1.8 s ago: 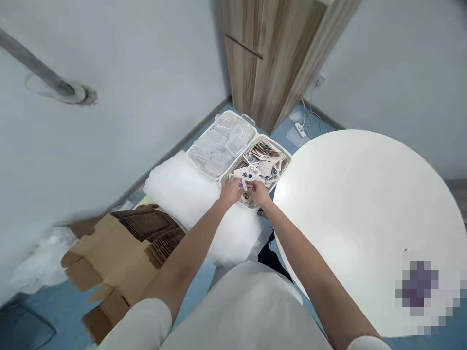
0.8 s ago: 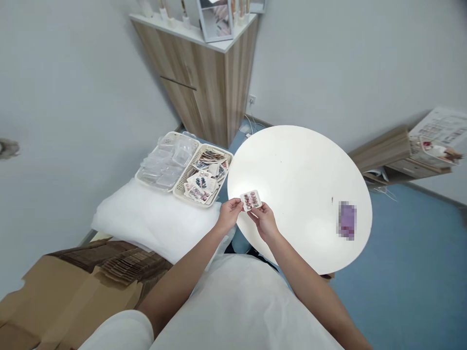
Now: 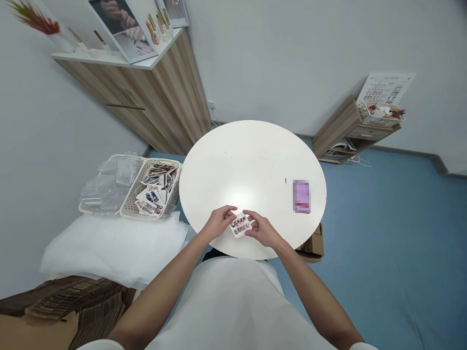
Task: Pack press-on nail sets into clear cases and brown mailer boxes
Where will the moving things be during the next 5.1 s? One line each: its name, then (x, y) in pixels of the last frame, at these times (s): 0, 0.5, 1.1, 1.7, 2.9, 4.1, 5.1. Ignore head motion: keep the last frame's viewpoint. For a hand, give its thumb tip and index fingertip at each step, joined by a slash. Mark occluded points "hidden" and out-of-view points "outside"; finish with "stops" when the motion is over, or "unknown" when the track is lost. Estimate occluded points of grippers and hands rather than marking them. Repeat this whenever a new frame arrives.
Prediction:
white card of red press-on nails: (241, 226) (245, 214) (239, 212) (221, 210) (198, 209) (194, 195) (194, 195)
left hand: (236, 216)/(238, 210) (235, 224)/(236, 206) (230, 221)/(231, 203) (214, 220)/(215, 202) (192, 220)/(191, 207) (187, 211)/(186, 198) (152, 243)/(154, 234)
right hand: (247, 234)/(244, 213) (247, 224)/(254, 205) (242, 225)/(250, 205) (227, 221)/(230, 203) (202, 219)/(207, 204) (197, 209)/(204, 196) (174, 224)/(176, 219)

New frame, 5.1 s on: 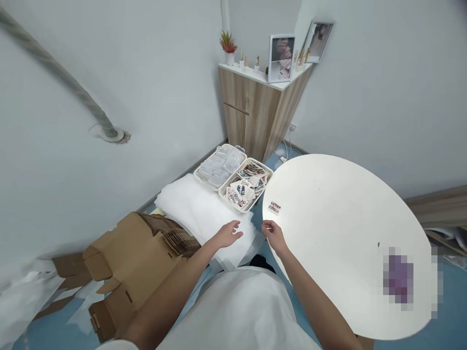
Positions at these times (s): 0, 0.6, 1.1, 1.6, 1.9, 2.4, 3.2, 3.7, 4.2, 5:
clear hinged plastic case: hidden hidden (232, 165) (232, 165) (240, 181) (272, 231) (360, 276) (354, 272) (357, 281) (360, 274)
left hand: (242, 233)/(241, 224) (226, 188)/(223, 183) (229, 164)/(224, 165) unknown
right hand: (264, 226)/(262, 222) (237, 183)/(237, 176) (237, 170)/(237, 164) (238, 169)/(240, 165) (246, 183)/(249, 176) (280, 246)/(285, 237) (368, 289)/(358, 277) (365, 292)/(364, 273) (357, 299)/(361, 281) (365, 295)/(369, 278)

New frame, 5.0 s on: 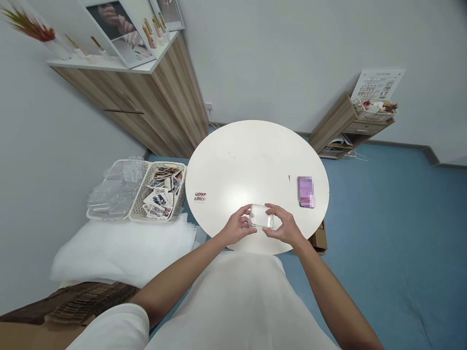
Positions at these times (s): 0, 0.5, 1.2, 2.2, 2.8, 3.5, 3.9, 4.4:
white card of red press-on nails: (200, 196) (200, 196) (200, 196) (200, 196) (202, 197) (206, 200) (242, 214) (256, 216)
clear hinged plastic case: (261, 216) (256, 214) (255, 215) (256, 208) stops
left hand: (257, 231)/(254, 206) (253, 232)/(247, 210) (250, 230)/(248, 212) (240, 227)/(239, 212) (197, 205)/(196, 191) (202, 207)/(203, 193) (236, 221)/(239, 204) (251, 225)/(252, 209)
right hand: (266, 230)/(267, 215) (263, 209)/(262, 205) (260, 226)/(264, 215) (258, 225)/(264, 211) (206, 204)/(208, 192) (211, 208)/(211, 193) (247, 221)/(248, 204) (260, 225)/(260, 209)

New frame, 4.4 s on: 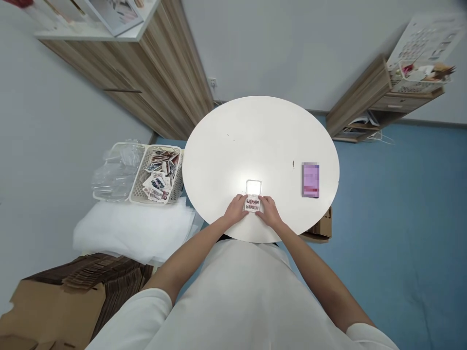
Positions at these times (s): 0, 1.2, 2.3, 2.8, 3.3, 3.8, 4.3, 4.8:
white card of red press-on nails: (252, 204) (252, 205) (238, 209) (239, 210) (245, 208) (239, 203) (205, 191) (193, 178)
clear hinged plastic case: (253, 196) (253, 198) (241, 203) (240, 209) (245, 208) (239, 202) (206, 191) (194, 178)
left hand: (248, 213)/(249, 197) (247, 212)/(248, 204) (227, 210)/(232, 202) (227, 208)/(234, 202) (238, 213)/(237, 202) (235, 210)/(235, 207) (205, 200)/(202, 193) (196, 185)/(192, 180)
right hand: (257, 213)/(258, 197) (258, 213)/(259, 199) (251, 198)/(250, 192) (252, 206)/(248, 200) (254, 208)/(255, 198) (247, 205)/(250, 197) (210, 196)/(216, 189) (196, 184)/(200, 177)

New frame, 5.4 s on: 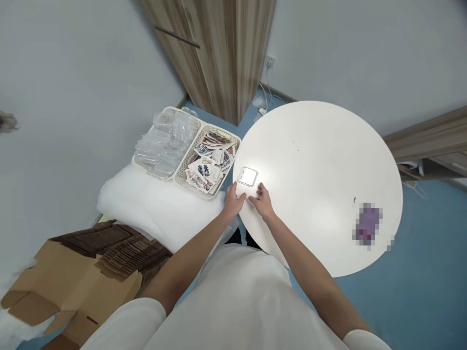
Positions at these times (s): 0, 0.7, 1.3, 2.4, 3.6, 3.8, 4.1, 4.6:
white foam wrapping sheet: (161, 208) (161, 208) (162, 207) (181, 209) (297, 218) (297, 217) stops
left hand: (244, 194)/(237, 183) (215, 236)/(210, 226) (190, 222)/(185, 213) (186, 224)/(180, 218) (281, 219)/(277, 205) (285, 227)/(287, 214) (284, 233)/(290, 224) (271, 219)/(272, 205)
right hand: (250, 197)/(261, 183) (235, 228)/(233, 218) (191, 221)/(190, 205) (198, 216)/(184, 210) (313, 243)/(316, 231) (311, 247)/(311, 234) (309, 248)/(309, 234) (297, 235)/(299, 223)

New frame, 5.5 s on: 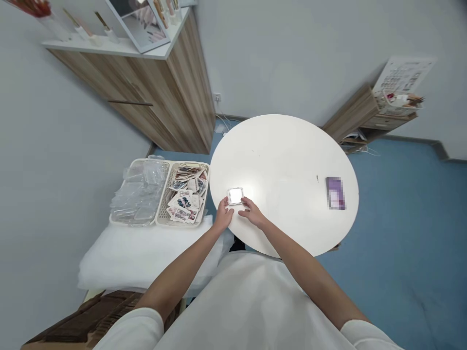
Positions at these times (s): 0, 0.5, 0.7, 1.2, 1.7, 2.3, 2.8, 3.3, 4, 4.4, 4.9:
white card of red press-on nails: (260, 206) (282, 215) (288, 217) hidden hidden hidden (292, 226) hidden hidden hidden hidden
clear hinged plastic case: (235, 196) (282, 215) (288, 217) (289, 223) (286, 225) (288, 225) (292, 227) (289, 216) (296, 215) (292, 217) (291, 216)
white foam wrapping sheet: (276, 210) (276, 210) (276, 210) (276, 210) (283, 206) (285, 206) (285, 207) (283, 205) (285, 207) (286, 206) (282, 205)
left hand: (232, 210)/(228, 197) (274, 229)/(275, 216) (283, 232)/(282, 219) (286, 237)/(284, 225) (282, 239)/(283, 225) (283, 236)/(288, 223) (285, 233)/(291, 226) (280, 215)/(280, 216) (289, 221)/(295, 214) (285, 219)/(294, 212) (284, 218)/(290, 211)
right hand: (240, 212)/(241, 198) (291, 235)/(288, 219) (296, 236)/(293, 221) (299, 240)/(295, 227) (294, 236)/(287, 223) (294, 234)/(289, 226) (303, 233)/(295, 226) (300, 212)/(295, 211) (304, 210)/(303, 203) (307, 230)/(312, 223) (300, 215)/(299, 212)

